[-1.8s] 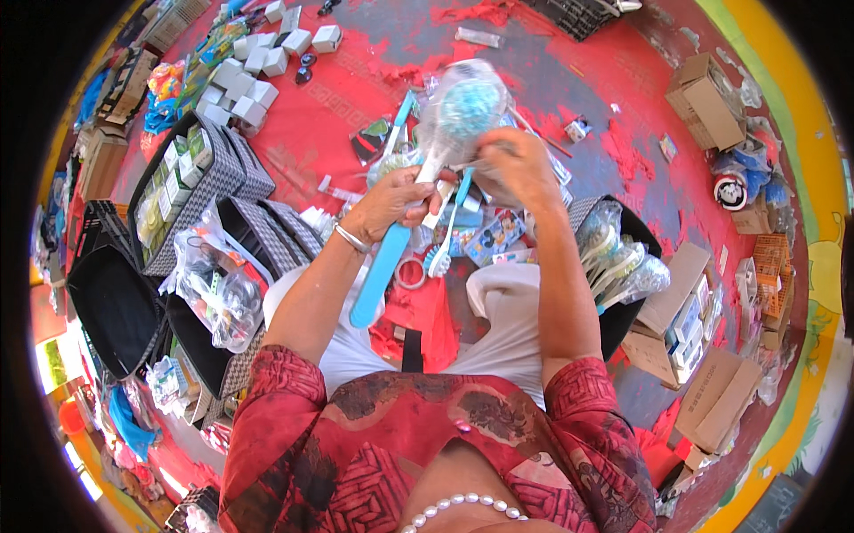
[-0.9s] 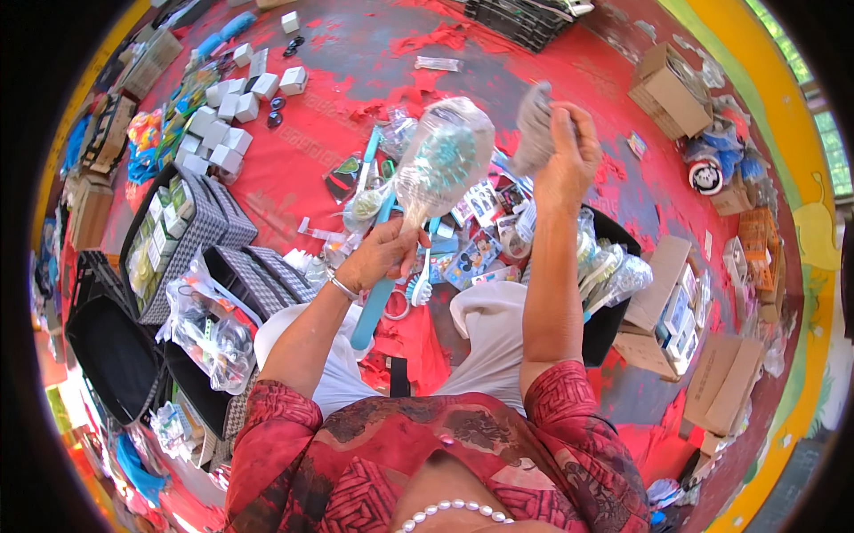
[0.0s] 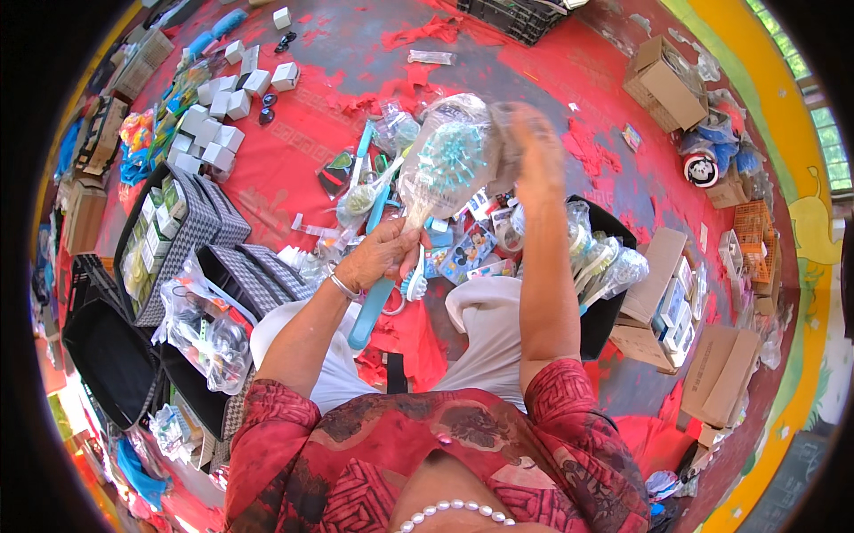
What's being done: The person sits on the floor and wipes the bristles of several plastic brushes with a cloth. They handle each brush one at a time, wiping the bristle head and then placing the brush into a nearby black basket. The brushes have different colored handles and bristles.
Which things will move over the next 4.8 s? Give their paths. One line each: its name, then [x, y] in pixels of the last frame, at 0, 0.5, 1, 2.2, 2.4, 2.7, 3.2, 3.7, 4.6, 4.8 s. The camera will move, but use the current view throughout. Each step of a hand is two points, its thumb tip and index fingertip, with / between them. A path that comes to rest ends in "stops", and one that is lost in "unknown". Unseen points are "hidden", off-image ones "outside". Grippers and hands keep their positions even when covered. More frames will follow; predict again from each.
large blue-handled bath brush in plastic wrap: [415, 220] [428, 223] [398, 220] [341, 173] [342, 175] [333, 177] [319, 175] [364, 181] [431, 213] [431, 212]
gray cloth: [506, 147] [535, 131] [413, 169] [424, 266] [415, 211] [360, 235] [384, 309] [446, 173] [509, 104] [558, 151]
left hand: [418, 228]/[426, 245] [425, 247]/[443, 224] [409, 233]/[418, 217] [333, 164]/[354, 160] [333, 164]/[346, 154] [318, 161]/[329, 146] [308, 157]/[331, 139] [378, 201]/[376, 157] [414, 278]/[425, 219] [407, 281]/[426, 224]
right hand: [516, 117]/[522, 111] [525, 116]/[536, 111] [395, 200]/[387, 189] [384, 226]/[394, 225] [406, 176]/[413, 178] [368, 246]/[372, 234] [345, 292]/[361, 291] [448, 144]/[451, 140] [503, 119]/[508, 111] [593, 123]/[591, 121]

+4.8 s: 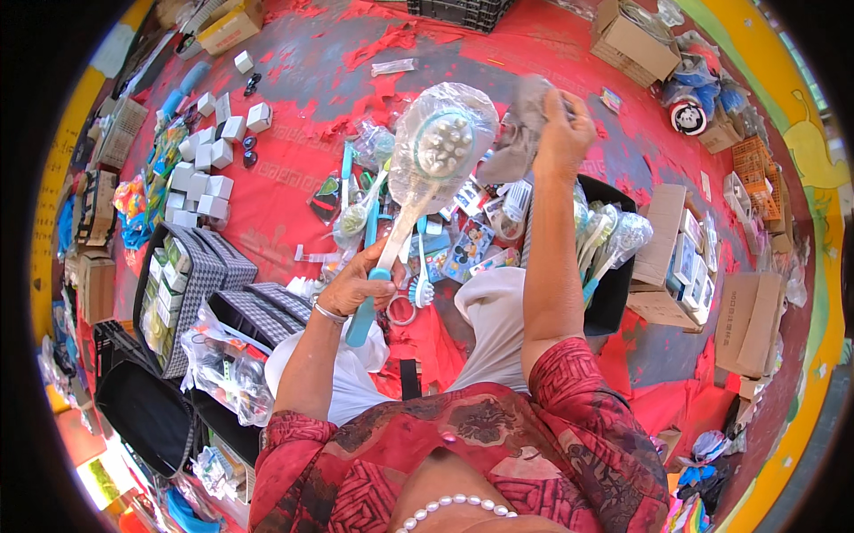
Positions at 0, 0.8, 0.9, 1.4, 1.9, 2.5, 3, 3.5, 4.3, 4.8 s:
large blue-handled bath brush in plastic wrap: [407, 220] [423, 234] [423, 228] [401, 235] [390, 216] [370, 222] [362, 204] [342, 185] [596, 246] [571, 260]
gray cloth: [518, 131] [535, 114] [548, 114] [459, 122] [367, 155] [347, 223] [418, 150] [374, 227] [598, 273] [536, 282]
left hand: [396, 291]/[406, 233] [398, 305]/[415, 249] [397, 305]/[414, 246] [391, 278]/[401, 223] [389, 255]/[389, 211] [317, 213]/[374, 203] [370, 239]/[364, 195] [358, 227]/[352, 199] [378, 226]/[377, 202] [396, 257]/[396, 230]
right hand: [546, 93]/[543, 92] [551, 108]/[542, 104] [569, 109]/[559, 103] [463, 147]/[467, 138] [388, 181]/[381, 169] [365, 235]/[361, 227] [433, 134]/[431, 137] [353, 211]/[383, 210] [587, 246]/[594, 244] [581, 264]/[588, 266]

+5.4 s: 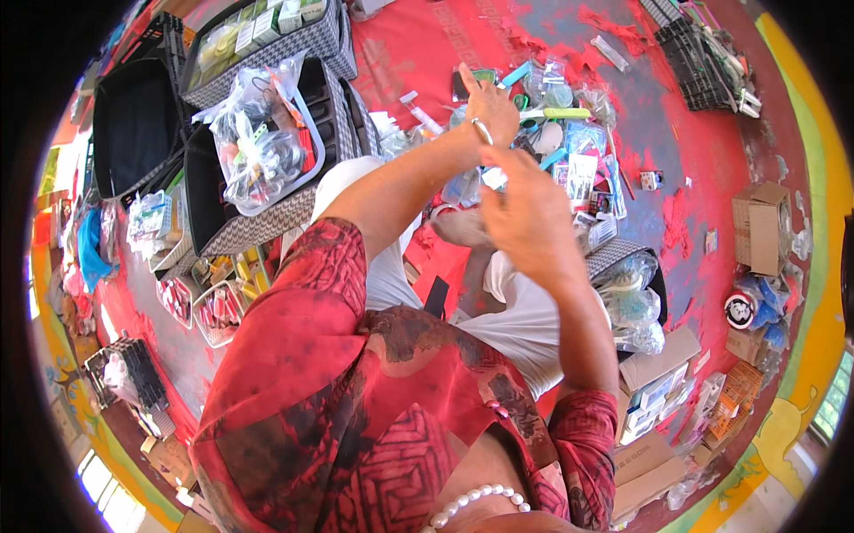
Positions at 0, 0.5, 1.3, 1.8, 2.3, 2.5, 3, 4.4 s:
gray cloth: [460, 225] [511, 201] hidden hidden [566, 140] [593, 140] [599, 170] [646, 182]
green-handled bath brush in plastic wrap: [536, 115] [536, 115] [528, 114] [518, 148] [574, 132] [601, 135] [533, 139] [554, 181]
left hand: [499, 121]/[496, 112] [476, 121]/[473, 113] [447, 104]/[451, 83] [453, 122]/[458, 99] [470, 108]/[469, 92] [506, 122]/[509, 96] [545, 162]/[552, 157] [549, 163]/[540, 205]
right hand: [497, 188]/[498, 165] [412, 205]/[422, 197] [520, 131]/[518, 123] [498, 151]/[497, 148] [581, 135]/[584, 128] [609, 119]/[607, 118] [640, 137]/[633, 140] [677, 151]/[669, 135]

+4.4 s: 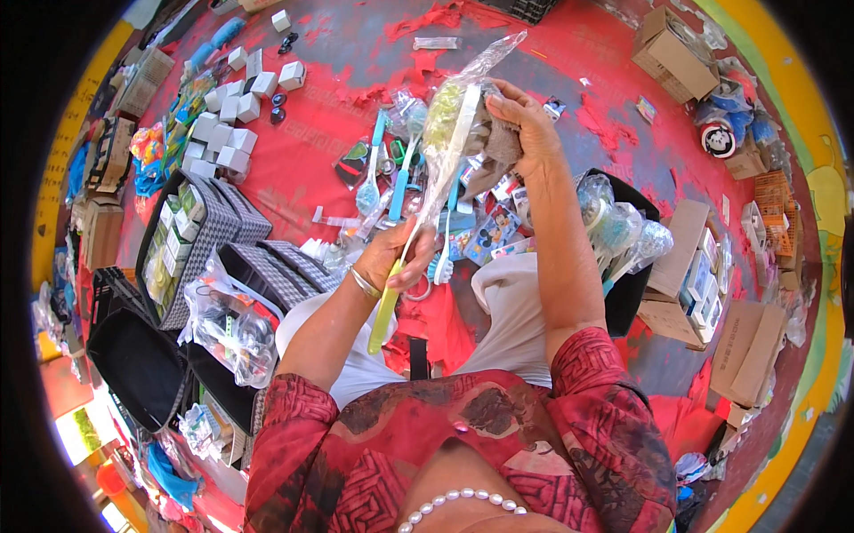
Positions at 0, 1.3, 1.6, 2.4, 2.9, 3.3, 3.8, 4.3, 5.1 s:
gray cloth: [494, 144] [385, 191] [394, 158] [428, 240] [394, 101] [468, 143] [438, 188] [386, 168] [432, 174]
green-handled bath brush in plastic wrap: [427, 213] [376, 221] [385, 219] [332, 156] [401, 154] [364, 145] [378, 163] [338, 170] [271, 176]
left hand: [404, 208]/[425, 245] [362, 167]/[398, 194] [379, 172]/[405, 188] [362, 176]/[372, 153] [418, 216]/[417, 173] [364, 178]/[398, 167] [374, 185]/[378, 212] [361, 182]/[383, 166] [282, 155]/[298, 145]
right hand: [489, 95]/[479, 86] [405, 188]/[402, 182] [397, 168]/[395, 161] [381, 233]/[389, 238] [402, 136]/[398, 125] [474, 109]/[470, 105] [428, 160]/[424, 159] [385, 164]/[388, 158] [431, 172]/[436, 172]

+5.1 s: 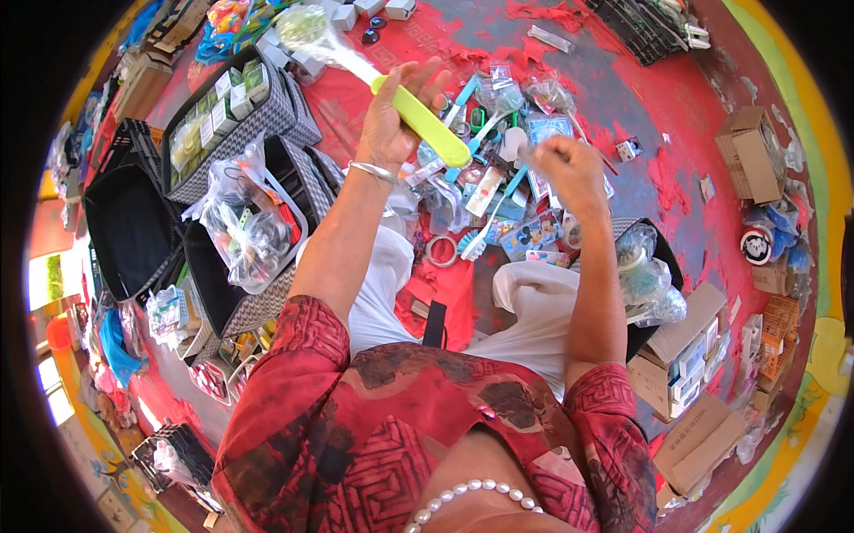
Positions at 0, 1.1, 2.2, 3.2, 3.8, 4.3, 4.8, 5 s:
gray cloth: [531, 157] [445, 221] [524, 135] [521, 186] [660, 193] [629, 337] [620, 313] [589, 287]
green-handled bath brush in plastic wrap: [378, 83] [410, 110] [454, 153] [479, 163] [665, 177] [630, 325] [632, 320] [633, 316]
left hand: [395, 69]/[414, 67] [387, 71]/[413, 77] [456, 101]/[480, 117] [479, 167]/[493, 186] [490, 154]/[490, 151] [489, 175]/[486, 180] [494, 192]/[491, 194] [500, 202]/[497, 203]
right hand: [533, 155]/[534, 157] [444, 210]/[476, 207] [538, 114]/[544, 107] [505, 138]/[503, 159] [671, 163]/[672, 163] [638, 318]/[640, 321] [633, 307]/[638, 319] [611, 284]/[616, 298]

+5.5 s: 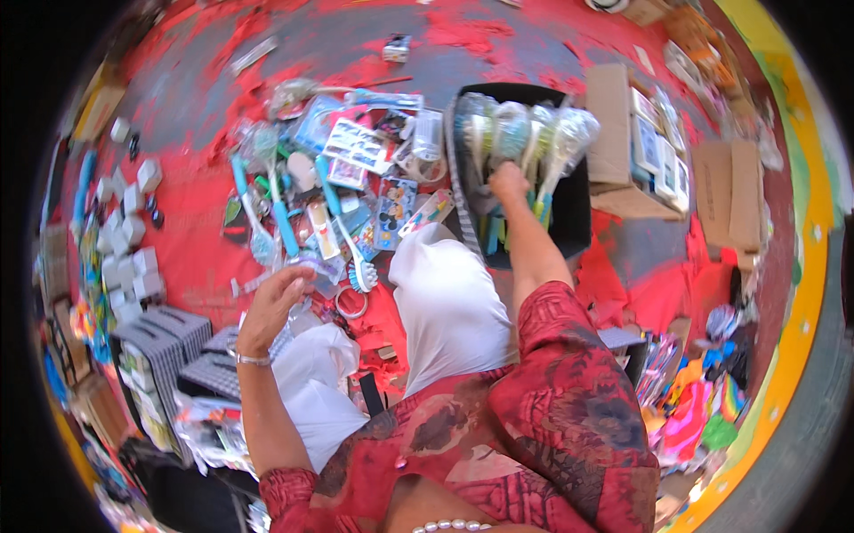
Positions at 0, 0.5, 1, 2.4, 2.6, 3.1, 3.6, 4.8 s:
gray cloth: [486, 200] [514, 179] [317, 213] [300, 339] [279, 126] [255, 105] [204, 252] [225, 279]
blue-handled brush with small round wrapped head: [278, 200] [278, 200] [278, 200] [239, 266] [273, 256] [320, 251] [293, 242] [290, 235]
left hand: [305, 280]/[314, 276] [254, 285]/[251, 289] [224, 304]/[220, 304] [204, 277]/[206, 256] [234, 271]/[240, 243] [274, 315]/[293, 275] [202, 279]/[248, 257] [201, 266]/[217, 242]
right hand: [496, 176]/[503, 174] [502, 161]/[517, 155] [301, 223]/[284, 215] [250, 338]/[239, 315] [282, 68]/[280, 79] [267, 95]/[277, 88] [224, 260]/[221, 257] [209, 269]/[212, 256]

